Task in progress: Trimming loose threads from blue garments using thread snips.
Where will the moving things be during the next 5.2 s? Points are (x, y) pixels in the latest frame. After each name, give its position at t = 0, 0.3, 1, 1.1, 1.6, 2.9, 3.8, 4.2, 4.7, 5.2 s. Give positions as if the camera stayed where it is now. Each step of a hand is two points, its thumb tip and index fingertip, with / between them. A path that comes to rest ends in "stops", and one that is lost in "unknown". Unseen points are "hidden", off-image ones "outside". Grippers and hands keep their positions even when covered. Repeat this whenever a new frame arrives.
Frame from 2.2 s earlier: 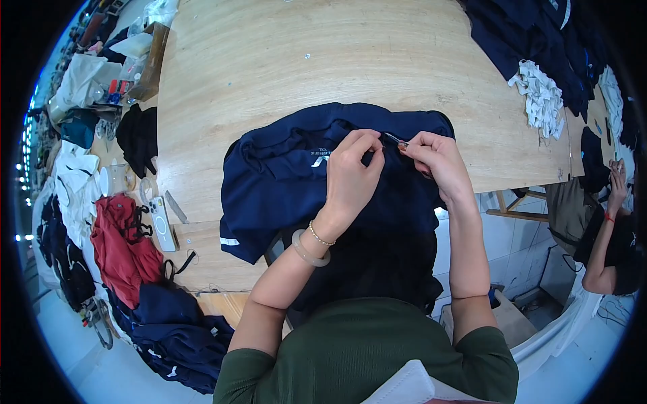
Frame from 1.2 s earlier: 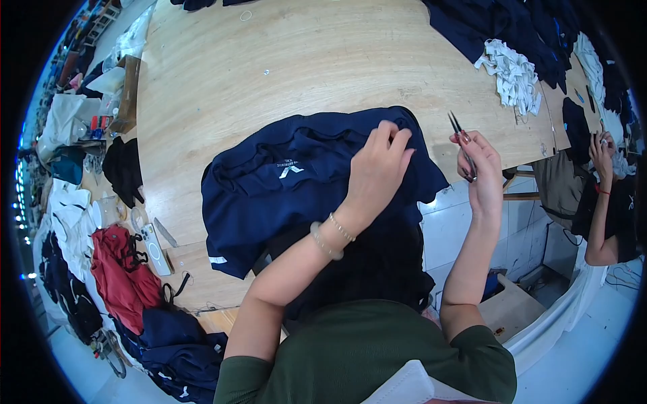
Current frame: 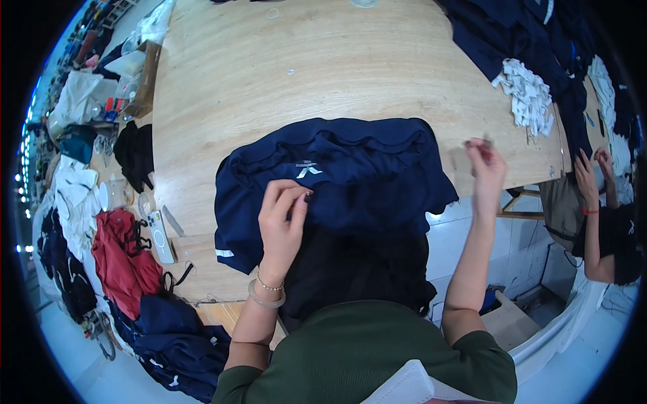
navy blue shorts with white stripe: (336, 190) (323, 190) (316, 193) (317, 195) (314, 198) (319, 191) (333, 184) (332, 183) (327, 190) (322, 191)
red-handled thread snips: (486, 148) (520, 150) (325, 150) (312, 158) (304, 162) (488, 129) (450, 126) (435, 126) (437, 146) (443, 143)
left hand: (305, 195)/(306, 194) (282, 171)/(279, 164) (287, 179)/(289, 176) (288, 180)/(289, 176) (290, 180)/(291, 176) (209, 176)/(221, 173) (225, 159)/(237, 150) (225, 161)/(238, 153) (219, 168)/(234, 159) (223, 167)/(234, 162)
right hand: (472, 145)/(470, 140) (505, 149)/(508, 141) (330, 152)/(332, 157) (316, 156)/(321, 164) (302, 162)/(312, 170) (470, 126)/(466, 126) (433, 129)/(427, 138) (418, 132)/(412, 135) (421, 163)/(415, 153) (427, 154)/(423, 151)

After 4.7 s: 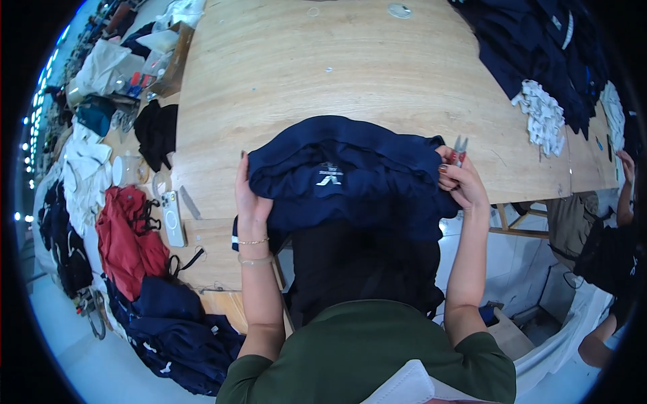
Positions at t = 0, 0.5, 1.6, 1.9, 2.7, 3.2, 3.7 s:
navy blue shorts with white stripe: (352, 187) (347, 187) (356, 186) (352, 172) (352, 190) (310, 189) (306, 182)
red-handled thread snips: (458, 155) (464, 152) (463, 134) (500, 107) (465, 165) (403, 212) (415, 168)
left hand: (244, 155)/(261, 148) (249, 155)/(261, 151) (263, 152)/(271, 151) (232, 150)/(223, 138) (268, 192)/(246, 178) (344, 158)/(362, 157) (350, 166)/(359, 165)
right hand: (443, 168)/(437, 159) (449, 161)/(445, 158) (446, 141)/(450, 141) (479, 108)/(489, 108) (438, 175)/(452, 148) (395, 190)/(392, 182) (403, 183)/(415, 161)

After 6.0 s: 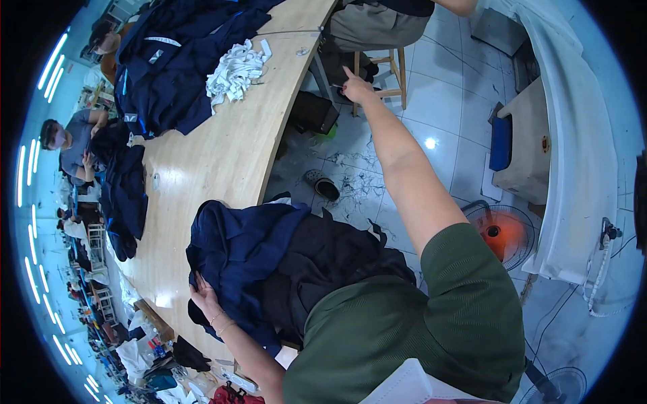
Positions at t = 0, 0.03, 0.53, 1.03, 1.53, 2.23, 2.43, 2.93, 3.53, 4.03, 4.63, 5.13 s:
navy blue shorts with white stripe: (241, 258) (241, 259) (243, 254) (230, 262) (227, 277) (166, 296) (191, 288) (199, 292) (204, 290) (200, 290) (211, 264) (211, 264)
red-handled thread snips: (342, 89) (340, 89) (334, 74) (281, 159) (224, 279) (141, 196) (162, 203) (192, 214) (197, 209) (203, 200) (218, 220) (208, 229)
left hand: (189, 282)/(191, 272) (189, 284)/(191, 274) (185, 287)/(191, 273) (215, 267)/(222, 256) (257, 342)/(249, 346) (181, 370)/(177, 370) (198, 349)/(189, 345) (196, 253)/(185, 250) (189, 249)/(189, 246) (194, 249)/(187, 248) (194, 241)/(191, 239) (190, 241)/(189, 239)
right hand: (344, 90)/(343, 84) (341, 90)/(340, 86) (336, 73)/(336, 73) (228, 233)/(222, 238) (225, 291)/(227, 296) (141, 217)/(132, 206) (163, 222)/(154, 212) (189, 231)/(185, 225) (201, 218)/(198, 206) (207, 209)/(200, 201) (220, 225)/(219, 218) (209, 234)/(210, 226)

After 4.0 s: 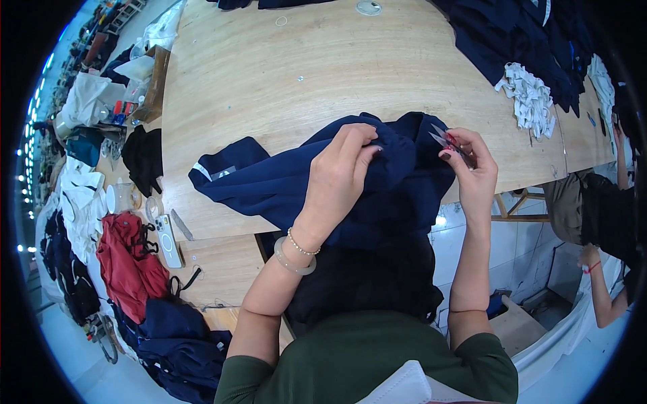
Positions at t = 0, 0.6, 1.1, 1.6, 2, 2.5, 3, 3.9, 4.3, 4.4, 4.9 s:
navy blue shorts with white stripe: (308, 182) (363, 182) (363, 183) (358, 185) (327, 181) (334, 183) stops
red-handled thread snips: (450, 145) (424, 168) (406, 155) (406, 154) (431, 155) (387, 131) (387, 131) (358, 142) (355, 127) stops
left hand: (374, 148)/(373, 137) (378, 135)/(382, 132) (374, 129)/(379, 127) (360, 124)/(370, 120) (282, 170)/(282, 166) (320, 177)/(315, 161) (322, 171)/(320, 161) (310, 163)/(309, 161) (329, 172)/(325, 159) (326, 168)/(323, 159) (318, 164)/(317, 164)
right hand: (439, 153)/(445, 139) (417, 172)/(427, 168) (400, 159)/(413, 159) (406, 157)/(415, 154) (434, 158)/(415, 147) (395, 127)/(378, 131) (394, 127)/(377, 131) (359, 148)/(359, 137) (357, 134)/(352, 128) stops

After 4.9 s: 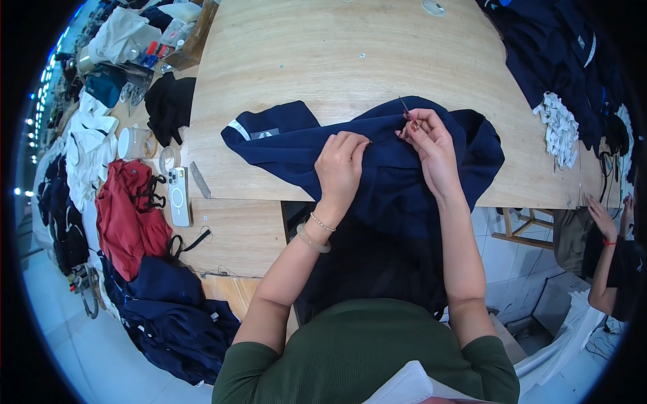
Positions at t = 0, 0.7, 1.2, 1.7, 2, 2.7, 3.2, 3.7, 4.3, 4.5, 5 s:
navy blue shorts with white stripe: (382, 167) (378, 167) (376, 166) (373, 162) (373, 158) (415, 100) (395, 157) (399, 165) (387, 162) (390, 165) (425, 163)
red-handled thread snips: (408, 115) (381, 135) (378, 134) (484, 152) (474, 138) (613, 138) (517, 162) (511, 185) (466, 158) (466, 160) (402, 190)
left hand: (365, 142)/(363, 142) (357, 136)/(358, 136) (354, 135)/(355, 135) (232, 130)/(228, 127) (212, 119)/(212, 119) (125, 121)/(130, 107) (248, 150)/(257, 147) (262, 175)/(264, 156) (235, 169)/(282, 150) (231, 165)/(292, 140) (285, 150)/(353, 111)
right hand: (411, 122)/(407, 115) (390, 138)/(393, 132) (389, 137)/(390, 130) (484, 146)/(477, 147) (454, 134)/(460, 146) (599, 118)/(592, 110) (507, 159)/(503, 162) (512, 191)/(513, 184) (465, 155)/(455, 130) (459, 154)/(450, 128) (380, 178)/(382, 160)

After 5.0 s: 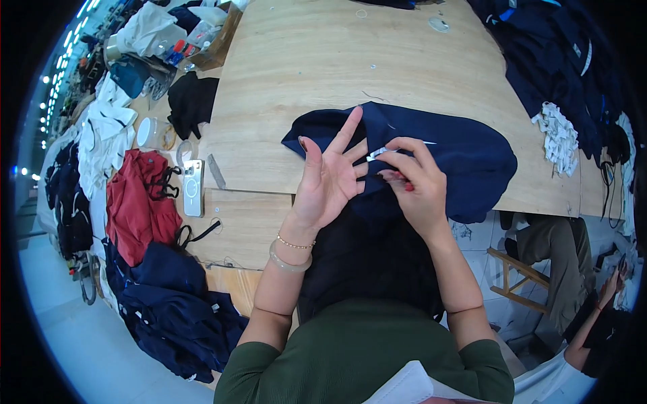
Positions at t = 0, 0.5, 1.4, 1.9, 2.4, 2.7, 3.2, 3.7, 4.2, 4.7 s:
red-handled thread snips: (404, 183) (532, 151) (445, 180) (448, 183) (444, 186) (454, 184) (438, 172) (436, 167) (430, 167) (435, 165)
left hand: (304, 136)/(363, 112) (353, 140)/(362, 106) (391, 197)/(398, 182) (365, 150)/(384, 151) (359, 150)/(373, 149) (364, 154)/(373, 153) (373, 155)/(381, 157) (375, 155)/(384, 160) (376, 157)/(385, 161) (374, 166)/(372, 145)
right hand: (385, 172)/(387, 155) (514, 139)/(516, 143) (443, 172)/(444, 156) (438, 177)/(441, 167) (433, 175)/(436, 167) (441, 191)/(454, 174) (431, 181)/(446, 168) (428, 176)/(442, 162) (425, 175)/(438, 163) (421, 170)/(426, 154)

